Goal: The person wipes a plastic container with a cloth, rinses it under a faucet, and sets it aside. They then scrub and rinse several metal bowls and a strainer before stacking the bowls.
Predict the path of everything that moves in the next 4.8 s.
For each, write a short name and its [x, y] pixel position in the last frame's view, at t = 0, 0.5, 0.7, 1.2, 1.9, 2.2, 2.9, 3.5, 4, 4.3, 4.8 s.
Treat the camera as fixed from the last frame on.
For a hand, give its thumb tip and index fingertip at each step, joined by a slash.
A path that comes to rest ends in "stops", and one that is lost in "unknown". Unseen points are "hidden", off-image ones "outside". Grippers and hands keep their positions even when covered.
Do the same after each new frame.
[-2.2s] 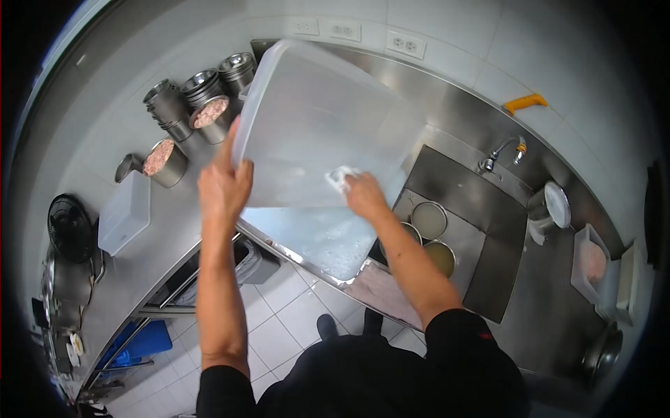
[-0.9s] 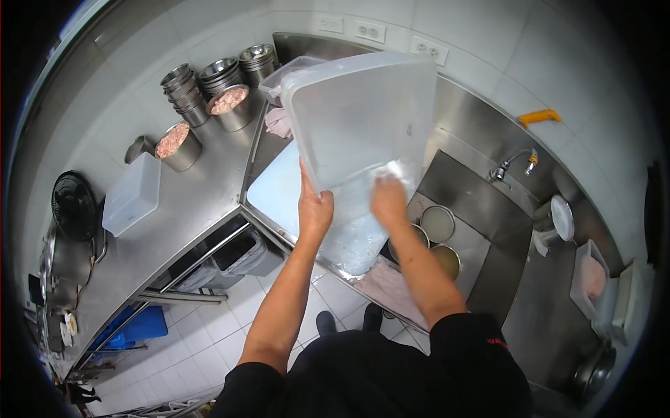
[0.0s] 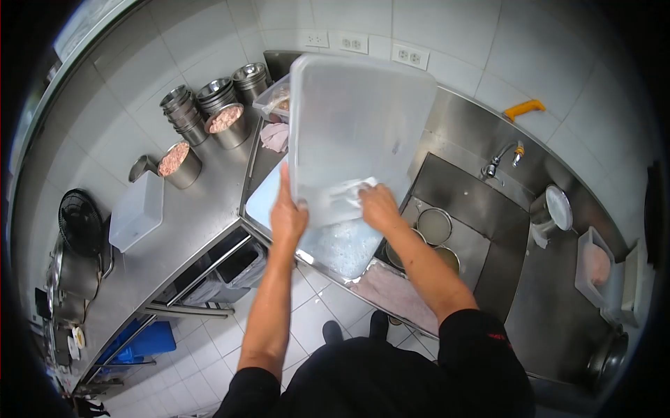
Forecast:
large translucent plastic container: [356, 136] [357, 169] [357, 166] [356, 163] [358, 163] [352, 165] [332, 153] [328, 154] [341, 190] [355, 196] [348, 195]
soapy green scouring cloth: [362, 189] [387, 179] [372, 179] [382, 174] [394, 168] [327, 210] [331, 214] [336, 217] [390, 185] [337, 180] [371, 175]
left hand: [298, 204]/[284, 168] [302, 168]/[309, 134] [310, 215]/[286, 180] [312, 224]/[297, 200] [314, 230]/[301, 207] [304, 226]/[296, 210] [274, 123]/[296, 84] [274, 119]/[292, 86] [270, 196]/[265, 174] [295, 220]/[285, 203] [292, 212]/[276, 195]
right hand: [365, 201]/[360, 195] [387, 185]/[388, 180] [364, 190]/[369, 184] [373, 185]/[375, 179] [389, 179]/[392, 168] [329, 222]/[329, 212] [339, 224]/[335, 217] [339, 226]/[335, 221] [391, 189]/[390, 190] [337, 185]/[341, 185] [372, 182]/[367, 167]

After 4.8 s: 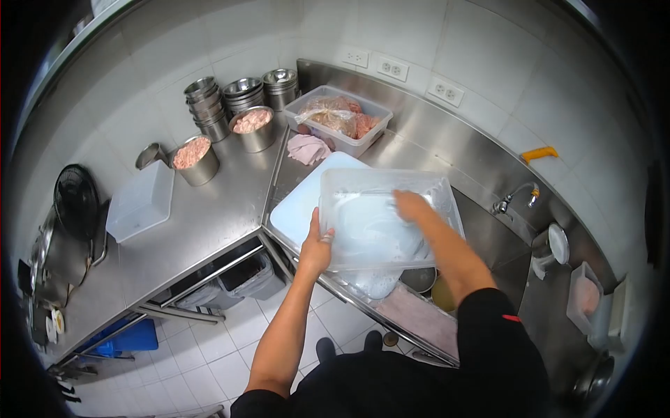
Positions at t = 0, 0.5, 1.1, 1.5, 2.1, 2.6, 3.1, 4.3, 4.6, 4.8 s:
large translucent plastic container: [387, 219] [392, 224] [516, 279] [501, 284] [486, 281] [489, 277] [489, 274] [518, 270] [506, 275] [495, 274]
soapy green scouring cloth: [399, 201] [407, 213] [514, 276] [516, 261] [505, 253] [509, 243] [514, 241] [535, 270] [521, 251] [514, 243]
left hand: [331, 229]/[313, 210] [345, 274]/[344, 257] [505, 275]/[501, 274] [485, 293]/[482, 287] [470, 291]/[465, 286] [471, 290]/[464, 282] [469, 291]/[460, 283] [522, 271]/[521, 268] [496, 279]/[492, 280] [487, 278]/[480, 280]
right hand: [400, 208]/[395, 192] [409, 224]/[404, 210] [512, 287]/[519, 280] [514, 261]/[516, 259] [505, 257]/[505, 254] [511, 244]/[512, 242] [516, 240]/[516, 242] [534, 279]/[537, 272] [519, 256]/[523, 253] [511, 249]/[516, 244]

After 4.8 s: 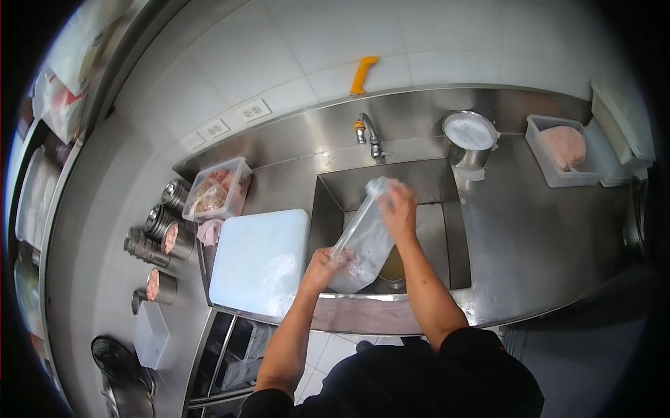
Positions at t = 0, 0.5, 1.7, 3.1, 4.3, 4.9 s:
large translucent plastic container: [363, 240] [372, 250] [368, 245] [380, 220] [345, 229] [329, 233]
soapy green scouring cloth: [379, 188] [380, 205] [390, 217] [360, 240] [339, 255] [316, 222]
left hand: [348, 254]/[352, 257] [358, 264]/[358, 263] [356, 246]/[359, 237] [366, 251]/[368, 243] [298, 254]/[303, 244] [285, 268]/[290, 256]
right hand: [380, 197]/[385, 187] [382, 209]/[385, 201] [394, 224]/[398, 209] [364, 257]/[363, 239] [346, 267]/[343, 249] [318, 234]/[316, 207]

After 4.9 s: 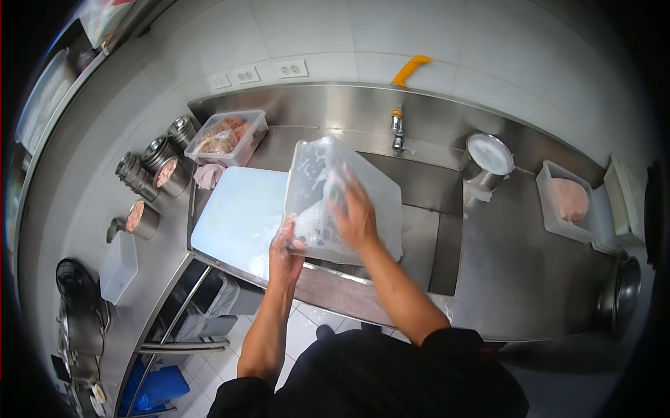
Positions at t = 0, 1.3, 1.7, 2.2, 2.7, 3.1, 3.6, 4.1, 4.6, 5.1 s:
large translucent plastic container: [340, 204] [362, 208] [383, 210] [392, 207] [403, 207] [402, 214] [405, 210] [394, 218] [398, 206] [392, 183]
soapy green scouring cloth: [336, 188] [488, 155] stops
left hand: [286, 227]/[293, 216] [303, 219]/[311, 209] [344, 214]/[348, 203] [367, 203]/[365, 192] [386, 186]/[382, 185] [394, 185]/[395, 177] [390, 183]/[392, 174] [377, 189]/[374, 179] [386, 173]/[393, 173] [372, 161]/[387, 161]
right hand: [334, 200]/[339, 174] [432, 142]/[436, 133] [398, 139]/[406, 144] [398, 129]/[396, 124] [399, 155]/[406, 140] [402, 154]/[401, 140] [406, 157]/[407, 140] [385, 162]/[388, 174] [390, 171]/[392, 167] [382, 179]/[386, 168]

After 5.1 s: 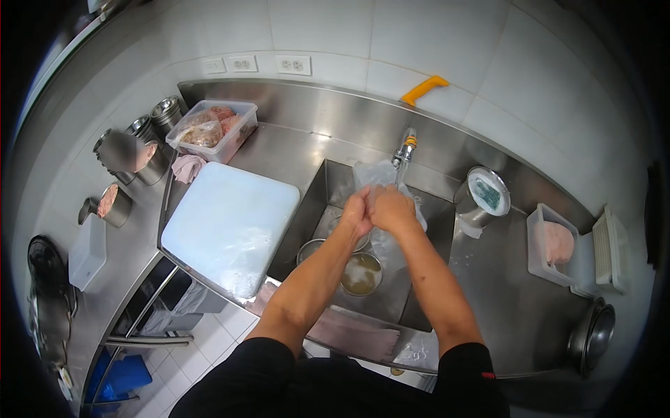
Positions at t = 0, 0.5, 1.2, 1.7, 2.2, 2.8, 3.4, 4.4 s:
large translucent plastic container: [385, 211] [391, 213] [392, 218] [380, 220] [386, 223] [402, 229] [408, 225] [390, 241]
left hand: [368, 184]/[384, 186] [358, 180]/[356, 167] [351, 204]/[363, 183] [337, 189]/[339, 165] [381, 189]/[392, 169] [395, 192]/[395, 166] [363, 189]/[367, 170] [407, 202]/[416, 185]
right hand: [376, 207]/[382, 195] [402, 199]/[408, 187] [434, 207]/[442, 193] [419, 219]/[413, 196] [417, 206]/[430, 182] [440, 221]/[440, 194] [458, 227]/[476, 203] [439, 212]/[449, 188]

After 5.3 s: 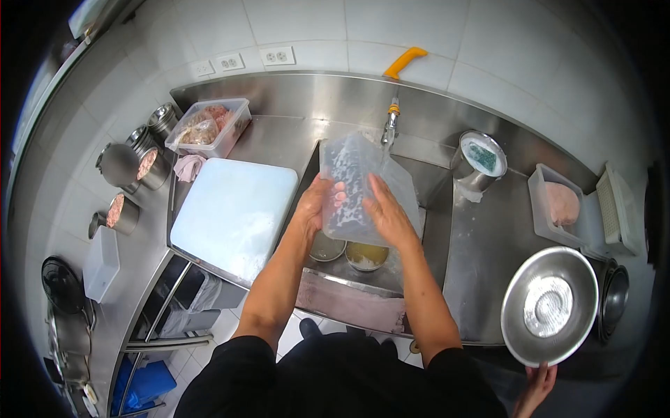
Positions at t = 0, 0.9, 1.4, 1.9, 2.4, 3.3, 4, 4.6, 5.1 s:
large translucent plastic container: [364, 191] [341, 193] [340, 162] [282, 176] [330, 190] [384, 203] [369, 217] [408, 194] [396, 196]
left hand: [332, 179]/[334, 172] [328, 151]/[331, 144] [297, 203]/[302, 206] [197, 164]/[219, 162] [239, 176]/[257, 184] [355, 229]/[359, 230] [338, 211]/[342, 213] [367, 224]/[371, 210] [342, 193]/[343, 182]
right hand: [362, 203]/[372, 176] [364, 147]/[346, 120] [388, 104]/[380, 73] [371, 181]/[375, 162] [419, 160]/[421, 160] [377, 197]/[380, 155] [369, 237]/[380, 194] [430, 150]/[445, 125] [459, 213]/[472, 186]

